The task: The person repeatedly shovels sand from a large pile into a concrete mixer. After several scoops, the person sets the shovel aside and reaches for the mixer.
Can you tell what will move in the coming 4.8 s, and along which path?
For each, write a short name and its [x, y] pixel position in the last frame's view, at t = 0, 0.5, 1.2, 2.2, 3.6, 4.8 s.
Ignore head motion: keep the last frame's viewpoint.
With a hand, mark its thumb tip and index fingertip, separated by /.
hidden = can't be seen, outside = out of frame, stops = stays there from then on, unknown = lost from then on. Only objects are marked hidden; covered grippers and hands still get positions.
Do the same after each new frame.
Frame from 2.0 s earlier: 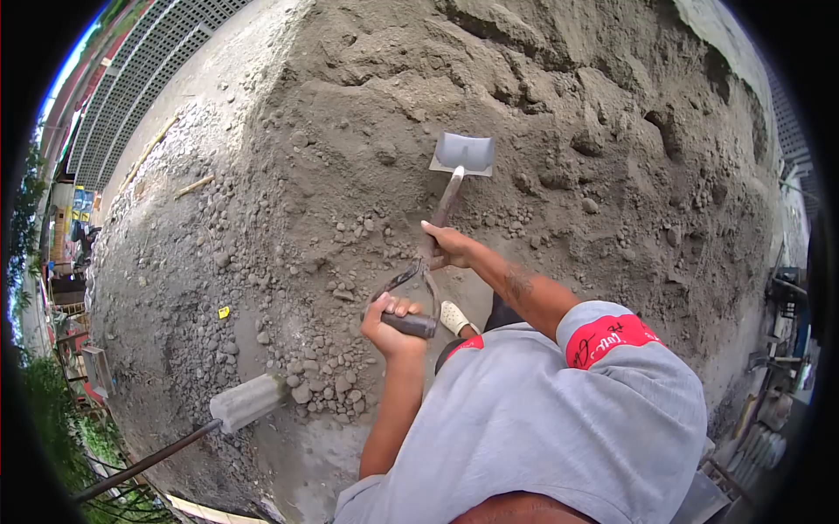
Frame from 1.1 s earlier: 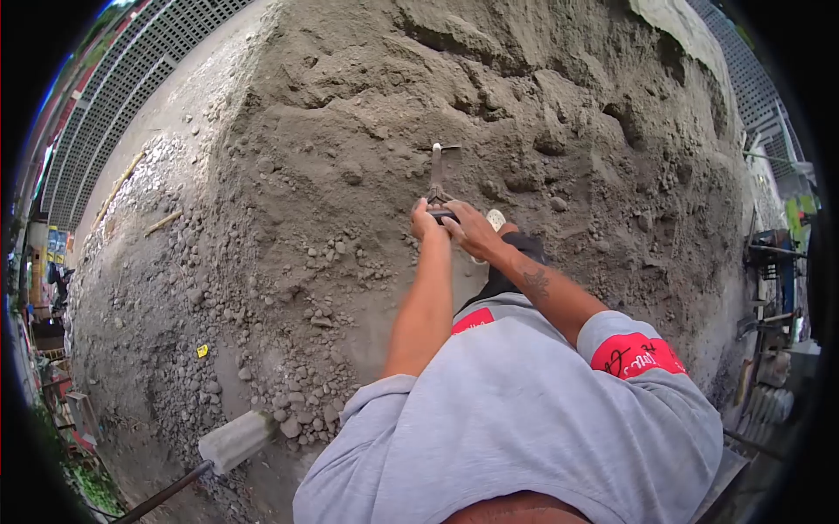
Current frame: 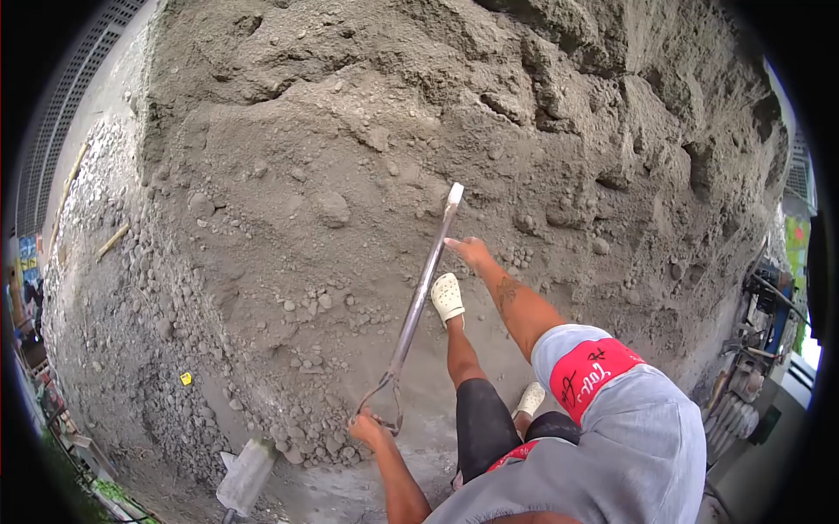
metal shovel with D-handle: [426, 279] [431, 309] [653, 454] [601, 499] [396, 418] [419, 436]
left hand: [368, 410]/[361, 411] [353, 458]/[347, 456] [574, 494]/[575, 488] outside [374, 460]/[377, 459] outside
right hand: [447, 244]/[462, 246] [429, 278]/[430, 281] [667, 439]/[663, 441] [573, 446]/[570, 443] [464, 398]/[467, 384] [410, 409]/[413, 409]

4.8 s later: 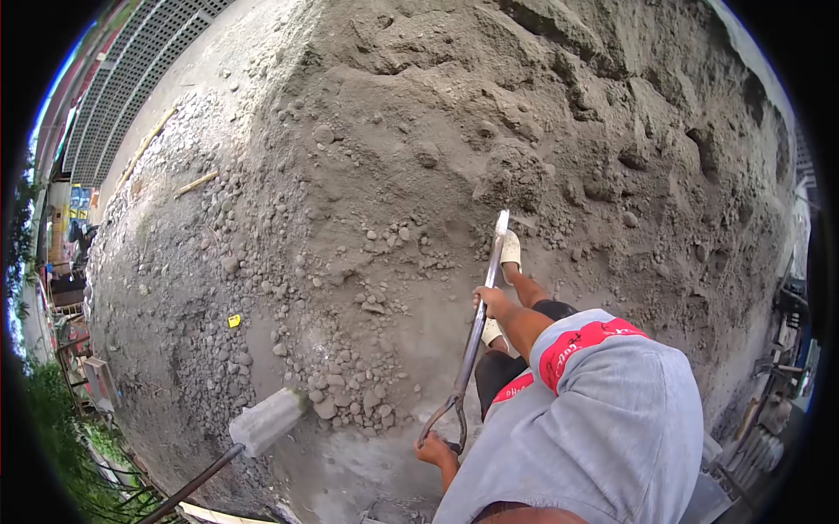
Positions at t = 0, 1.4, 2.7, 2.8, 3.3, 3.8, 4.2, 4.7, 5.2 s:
metal shovel with D-handle: [482, 308] outside [545, 190] [521, 186] [498, 185] [455, 279] [509, 214] [393, 320] [336, 269]
right hand: [475, 290]/[477, 292] [724, 507]/[723, 502] [520, 153]/[521, 164] [494, 165]/[498, 175] [477, 176]/[485, 185] [433, 269]/[445, 272] [486, 202]/[494, 211] [368, 299]/[380, 302] [328, 241]/[347, 225]

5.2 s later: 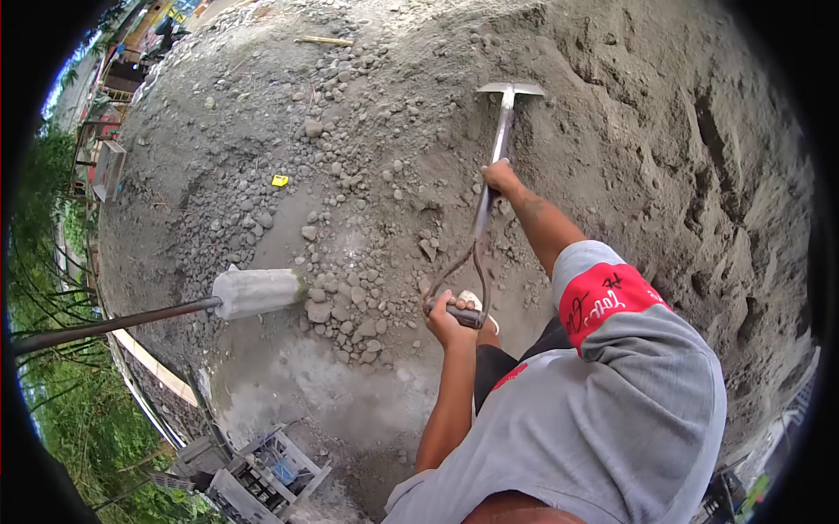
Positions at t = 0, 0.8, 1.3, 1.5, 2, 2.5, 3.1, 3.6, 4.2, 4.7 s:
metal shovel with D-handle: [486, 199] [465, 368] [570, 335] [559, 332] [550, 266] [545, 262] [495, 252] [500, 250] [555, 333] outside
left hand: [449, 296]/[428, 292] [426, 475]/[416, 452] [560, 387]/[563, 383] [548, 392]/[550, 387] [533, 321]/[533, 315] [506, 299]/[500, 304] [422, 315]/[423, 317] [418, 332]/[413, 330] [415, 358]/[410, 349] outside
right hand: [480, 170]/[500, 169] [447, 338]/[444, 343] [569, 332]/[550, 347] [550, 345]/[540, 355] [537, 279]/[530, 287] [631, 307]/[620, 311] [537, 227]/[544, 238] [503, 233]/[503, 236] [558, 317]/[556, 319] outside

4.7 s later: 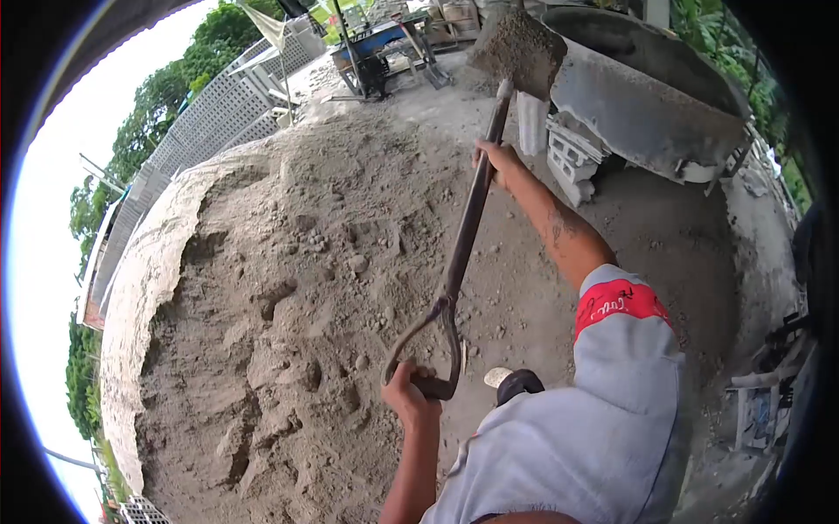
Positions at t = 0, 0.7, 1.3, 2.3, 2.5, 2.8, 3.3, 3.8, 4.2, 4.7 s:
metal shovel with D-handle: [477, 196] [445, 395] outside outside outside [405, 516] outside [465, 520] [491, 382] [610, 98]
left hand: [415, 368]/[413, 368] [411, 469]/[420, 474] outside outside outside outside outside outside [530, 512]/[519, 517] [708, 134]/[696, 142]
right hand: [481, 140]/[480, 151] [440, 385]/[441, 387] outside outside/[406, 523] [397, 519]/[399, 506] [403, 512]/[404, 510] [419, 522]/[419, 520] [463, 516]/[464, 514] [479, 383]/[482, 383] [567, 77]/[565, 84]

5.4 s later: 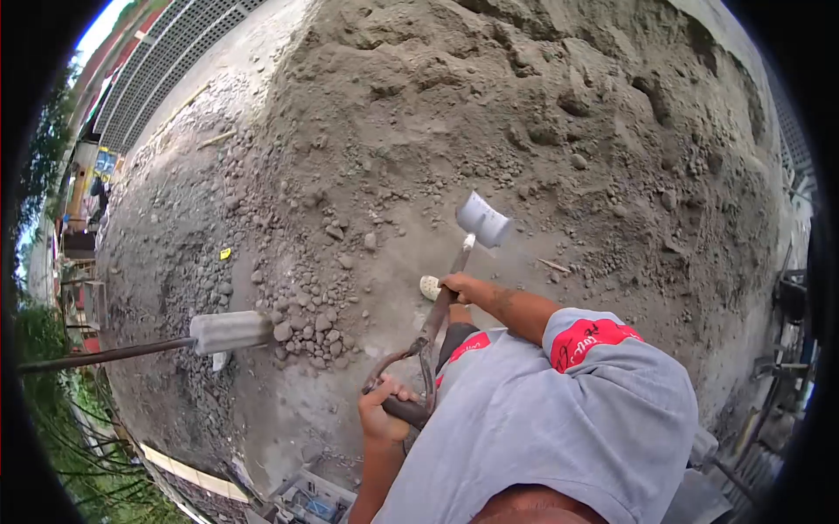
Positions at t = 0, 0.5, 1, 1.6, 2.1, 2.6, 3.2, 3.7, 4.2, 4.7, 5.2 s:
metal shovel with D-handle: [443, 301] [366, 170] [359, 142] [381, 180] [388, 186] [377, 198] [407, 266] [640, 380] outside [527, 301] [419, 209]
left hand: [389, 376]/[391, 383] [350, 193]/[353, 200] [335, 151]/[337, 156] [356, 236]/[356, 239] [349, 244]/[345, 247] [320, 286]/[316, 289] [280, 338]/[275, 338] [498, 328]/[498, 321] unknown
right hand: [438, 280]/[441, 282] [379, 196]/[376, 204] [365, 156]/[368, 165] [393, 165]/[405, 168] [390, 181]/[393, 183] [381, 194]/[383, 196] [402, 260]/[405, 263] [651, 366]/[647, 368] [712, 496]/[712, 488] [509, 279]/[506, 281] [418, 216]/[434, 216]

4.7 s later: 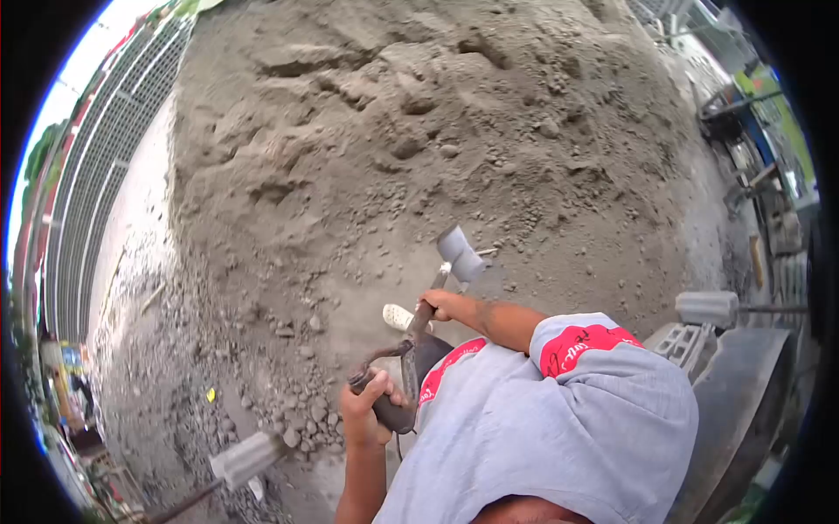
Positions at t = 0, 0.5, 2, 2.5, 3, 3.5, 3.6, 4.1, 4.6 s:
metal shovel with D-handle: [425, 314] [309, 288] [314, 235] [319, 226] [586, 171] [483, 260] [471, 268] [375, 338] [299, 245]
left hand: [380, 372]/[383, 382] [276, 358]/[281, 362] [291, 296]/[289, 301] [269, 314]/[267, 313] [387, 192]/[385, 194] [449, 299]/[441, 285] [451, 312]/[441, 299] [366, 420]/[371, 423] [296, 274]/[299, 279]
right hand: [419, 298]/[419, 301] [318, 290]/[333, 282] [319, 229]/[323, 232] [323, 221]/[325, 223] [656, 153]/[645, 161] [477, 245]/[477, 248] [447, 259]/[446, 261] [372, 337]/[378, 327] [325, 262]/[324, 266]

